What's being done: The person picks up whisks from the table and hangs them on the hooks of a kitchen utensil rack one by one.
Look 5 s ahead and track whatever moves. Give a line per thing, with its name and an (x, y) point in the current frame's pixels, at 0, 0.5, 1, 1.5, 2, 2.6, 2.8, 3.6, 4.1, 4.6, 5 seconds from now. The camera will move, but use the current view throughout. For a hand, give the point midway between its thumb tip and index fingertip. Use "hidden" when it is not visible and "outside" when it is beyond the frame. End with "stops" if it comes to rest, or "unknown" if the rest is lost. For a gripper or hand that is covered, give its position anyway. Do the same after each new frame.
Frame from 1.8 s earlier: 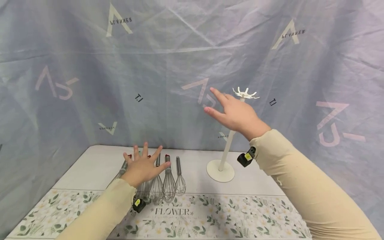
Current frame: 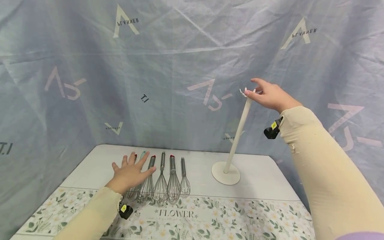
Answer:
white utensil rack: (238, 135) (237, 136) (238, 136) (239, 136) (243, 138) (248, 141) stops
left hand: (152, 159) (148, 162) (144, 163) (141, 165) unknown
right hand: (248, 85) (248, 87) (249, 87) (252, 85) (256, 85) (262, 86) stops

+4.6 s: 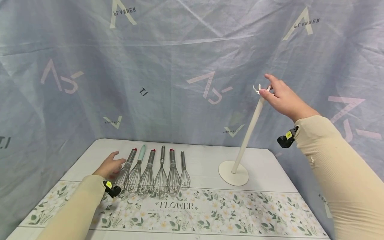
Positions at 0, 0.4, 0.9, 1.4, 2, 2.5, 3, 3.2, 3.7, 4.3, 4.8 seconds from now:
steel whisk with red tip: (126, 169) (126, 169) (128, 168) (128, 168) (123, 163) (122, 158) (124, 151) (126, 149) (133, 142) (145, 133) (156, 126)
left hand: (120, 156) (123, 158) (128, 161) (129, 162) (124, 157) (122, 151) (124, 144) (126, 142) (134, 135) (147, 125) (160, 116)

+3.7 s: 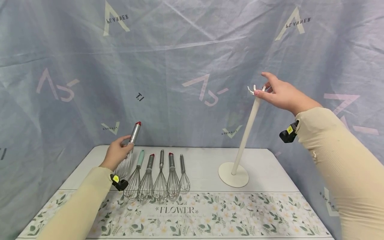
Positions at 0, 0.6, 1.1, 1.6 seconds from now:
steel whisk with red tip: (130, 147) (141, 138) (153, 130) (166, 125)
left hand: (132, 140) (144, 130) (157, 121) (170, 115)

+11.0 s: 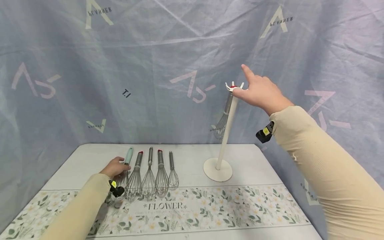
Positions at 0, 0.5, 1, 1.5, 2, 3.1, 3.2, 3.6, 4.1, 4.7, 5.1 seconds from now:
whisk with mint handle: (125, 168) (125, 169) (118, 167) (118, 161) (120, 158) (148, 135) (151, 134) (163, 124) (181, 114) (194, 107) (202, 107)
left hand: (126, 164) (125, 164) (120, 161) (120, 155) (125, 151) (149, 125) (151, 123) (164, 116) (184, 109) (198, 105) (206, 103)

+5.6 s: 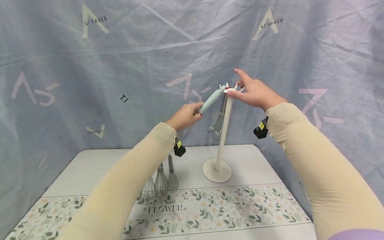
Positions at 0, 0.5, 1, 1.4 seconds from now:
whisk with mint handle: (199, 113) (210, 121) (212, 120) (217, 119)
left hand: (205, 110) (213, 124) (211, 128) (203, 129)

